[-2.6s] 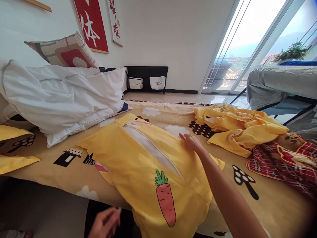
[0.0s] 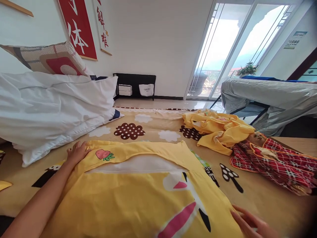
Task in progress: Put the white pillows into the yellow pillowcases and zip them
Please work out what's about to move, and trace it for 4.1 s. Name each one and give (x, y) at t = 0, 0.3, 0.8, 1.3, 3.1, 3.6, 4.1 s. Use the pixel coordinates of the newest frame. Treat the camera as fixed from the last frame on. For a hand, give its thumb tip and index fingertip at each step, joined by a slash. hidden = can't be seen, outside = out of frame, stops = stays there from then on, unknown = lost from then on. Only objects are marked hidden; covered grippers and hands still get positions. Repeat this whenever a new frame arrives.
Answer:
yellow carrot-print pillowcase with white pillow inside: (139, 195) (138, 196) (139, 197) (137, 201) (135, 197) (131, 195) (132, 195)
left hand: (92, 147)/(89, 144) (144, 161)/(151, 150) (151, 186)/(155, 166) (148, 183)/(154, 169) unknown
right hand: (232, 211)/(231, 209) (172, 162)/(172, 145) (169, 152)/(165, 147) (188, 150)/(188, 151) (186, 148)/(182, 147) (183, 142)/(177, 138) (180, 148)/(176, 143)

